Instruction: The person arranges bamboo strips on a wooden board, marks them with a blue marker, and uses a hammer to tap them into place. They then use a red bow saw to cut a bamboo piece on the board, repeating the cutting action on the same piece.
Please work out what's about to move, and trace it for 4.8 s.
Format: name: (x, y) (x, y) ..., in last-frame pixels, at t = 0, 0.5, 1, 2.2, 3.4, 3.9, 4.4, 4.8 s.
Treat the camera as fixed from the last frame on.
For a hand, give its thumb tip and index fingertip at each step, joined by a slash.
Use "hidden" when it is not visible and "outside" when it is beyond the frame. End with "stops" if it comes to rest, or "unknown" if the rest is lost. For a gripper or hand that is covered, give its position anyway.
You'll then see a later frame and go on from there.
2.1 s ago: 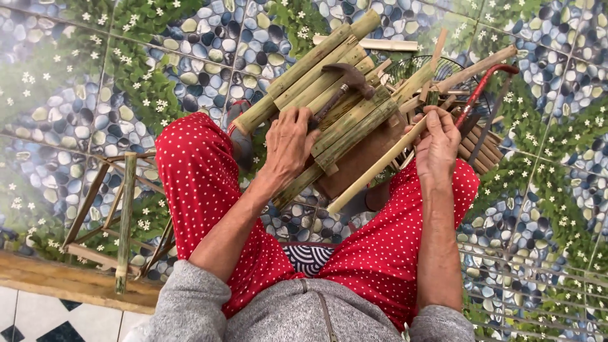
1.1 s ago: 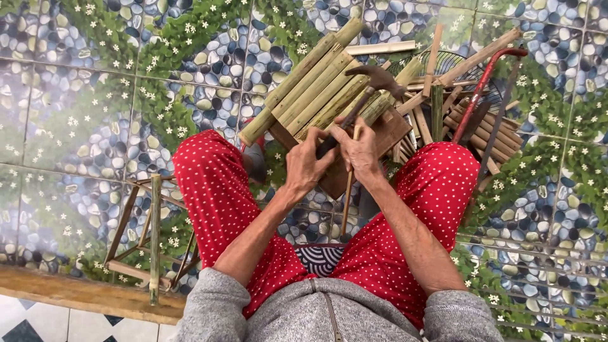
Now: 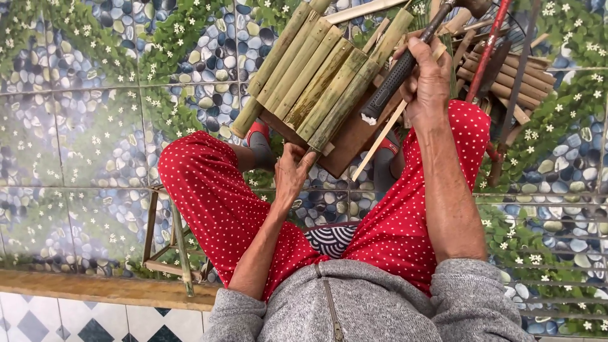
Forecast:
pale bamboo strip: (389, 125) (401, 119) (405, 113) (411, 113) hidden hidden (410, 112) (373, 131)
claw hammer: (418, 48) (433, 46) (437, 45) (443, 50) hidden hidden (428, 55) (368, 74)
bamboo slat panel: (313, 78) (314, 78) (315, 86) (314, 88) (56, 163) (165, 210) (174, 215) (173, 222)
left hand: (313, 153)/(303, 155) (257, 120)/(241, 97) (266, 125)/(253, 122) (271, 134)/(270, 135) (60, 227)/(72, 230) (180, 252)/(184, 254) (190, 255)/(193, 256) (198, 254)/(191, 253)
right hand: (414, 40)/(414, 39) (427, 36)/(427, 35) (430, 33)/(430, 32) (450, 31)/(445, 29) unknown

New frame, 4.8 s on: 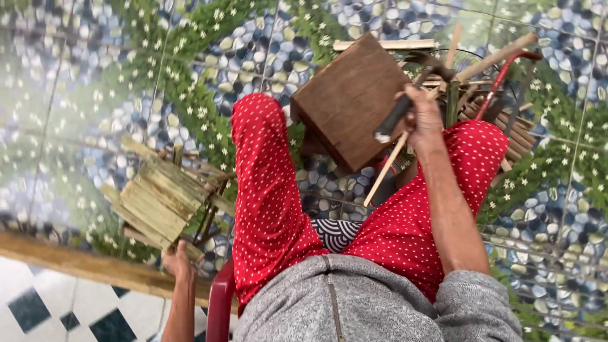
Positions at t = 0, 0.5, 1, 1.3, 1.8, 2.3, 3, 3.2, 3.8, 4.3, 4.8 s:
pale bamboo strip: (397, 148) (371, 159) (364, 156) (365, 154) (393, 129) (396, 129) (408, 124) (408, 108) (416, 90) (385, 71) (370, 79)
claw hammer: (410, 95) (384, 99) (382, 92) (373, 90) (259, 57) (141, 173) (158, 199) (163, 205) (192, 180) stops
left hand: (181, 240)/(173, 238) (241, 157)/(239, 148) (377, 124)/(370, 95) (367, 121)/(368, 93) (276, 83)/(245, 43) (166, 199)/(150, 194) (175, 220)/(162, 215) (179, 221)/(166, 218) (353, 108)/(358, 88) (363, 93)/(364, 95) (341, 103)/(339, 92)
right hand: (405, 88)/(408, 90) (381, 96)/(385, 98) (367, 97)/(368, 100) (364, 98)/(367, 99) (394, 65)/(394, 61) (399, 68)/(396, 67) (465, 62)/(455, 63) (475, 57)/(455, 60) (496, 50)/(462, 48) (469, 78)/(461, 82) (365, 147)/(375, 146)

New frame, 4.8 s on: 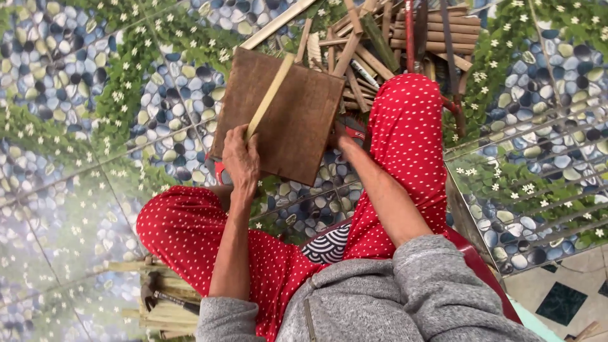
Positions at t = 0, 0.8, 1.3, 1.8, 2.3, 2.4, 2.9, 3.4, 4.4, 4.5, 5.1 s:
pale bamboo strip: (269, 97) (277, 94) (281, 89) (262, 108) (257, 108) (257, 108) (257, 112) (259, 113) (257, 118) (256, 118) (251, 124)
red bow saw: (409, 33) (409, 33) (409, 33) (409, 33) (409, 33) (409, 33) (409, 40) (409, 53) (401, 28) (403, 18) (491, 30)
square brown wooden stool: (278, 116) (249, 109) (249, 113) (229, 134) (226, 141) stops
left hand: (257, 136)/(249, 128) (265, 126)/(257, 111) (267, 120)/(263, 109) (251, 125)/(247, 115) (236, 111)/(229, 100) (231, 104)/(221, 93) (222, 118)/(222, 94) (222, 117)/(225, 90) (229, 115)/(224, 98) (239, 112)/(230, 104) (261, 122)/(246, 121)
right hand: (316, 143)/(326, 134) (296, 151)/(308, 119) (292, 166)/(307, 127) (260, 183)/(272, 180) (285, 208)/(288, 206) (293, 179)/(284, 179) (442, 101)/(445, 98) (449, 122)/(467, 112) (436, 119)/(446, 116) (434, 118)/(443, 117) (411, 53)/(419, 66)

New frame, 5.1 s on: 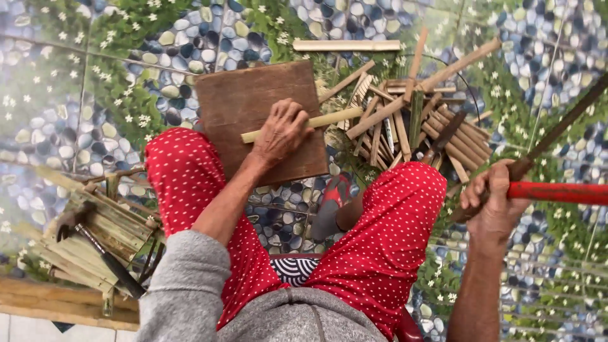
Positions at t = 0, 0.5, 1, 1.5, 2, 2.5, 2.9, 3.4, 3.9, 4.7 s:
red bow saw: (575, 193) (425, 44) (381, 58) (381, 70) (377, 83) (386, 87) (389, 90) (385, 92) (384, 94) (386, 84)
left hand: (314, 128)/(302, 119) (304, 102)/(297, 71) (320, 123)/(305, 76) (318, 120)/(309, 78) (316, 119)/(306, 77) (315, 118)/(306, 77) (316, 118)/(305, 77) (315, 118)/(305, 76) (315, 119)/(305, 76) (317, 120)/(315, 83)
right hand: (496, 165)/(493, 178) (355, 162)/(362, 151) (344, 182)/(341, 189) (349, 203)/(346, 202) (350, 218)/(347, 216) (355, 222)/(350, 221) (356, 228)/(350, 227) (355, 234)/(349, 230) (356, 232)/(351, 229) (345, 196)/(342, 195)

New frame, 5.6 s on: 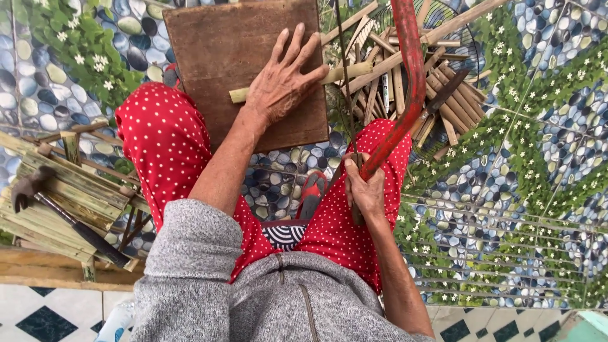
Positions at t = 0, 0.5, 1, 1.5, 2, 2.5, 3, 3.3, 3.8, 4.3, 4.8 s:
red bow saw: (409, 38) (438, 42) (512, 61) (458, 73) (432, 59) outside outside outside outside (415, 39) (412, 48)
left hand: (314, 75)/(321, 69) (316, 74)/(321, 67) (319, 79)/(327, 69) (324, 85)/(333, 66) (319, 84)/(331, 65) (320, 82)/(322, 44) (329, 84)/(335, 38) (328, 84)/(339, 39) (323, 87)/(324, 37) (327, 81)/(326, 31) (324, 80)/(325, 34)
right hand: (348, 160)/(344, 161) (357, 157)/(351, 155) (425, 166)/(419, 165) (432, 164)/(435, 163) (416, 167)/(423, 163) (447, 162)/(455, 153) (406, 156)/(401, 143) (379, 129)/(381, 112) (376, 162)/(367, 177) (370, 184)/(370, 170) (366, 189)/(364, 176)

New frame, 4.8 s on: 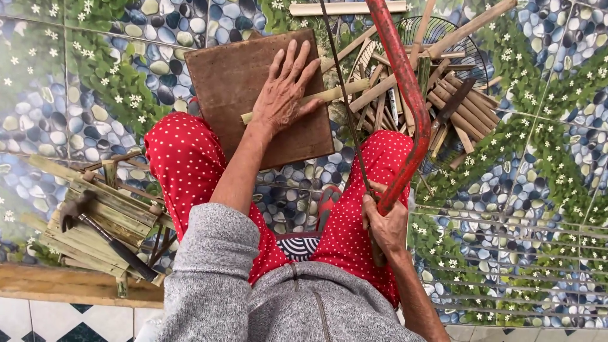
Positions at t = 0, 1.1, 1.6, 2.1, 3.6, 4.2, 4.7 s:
pale bamboo strip: (306, 102) (305, 99) (306, 99) (306, 98) (315, 98) stops
red bow saw: (399, 62) (389, 60) (392, 61) (394, 59) (411, 45) (413, 35) (413, 35)
short green bamboo piece: (423, 78) (423, 78) (423, 78) (423, 78) (423, 78) (423, 78) (409, 21)
left hand: (322, 98)/(319, 57) (319, 96)/(320, 85) (320, 94)/(322, 84) (320, 94)/(321, 84) (321, 103)/(327, 84) (324, 105)/(334, 85) (324, 102)/(331, 72)
right hand: (367, 196)/(366, 184) (357, 168)/(360, 154) (354, 154)/(356, 144) (354, 144)/(356, 133) (383, 151)/(393, 150) (409, 111)/(420, 110) (426, 48)/(426, 33)

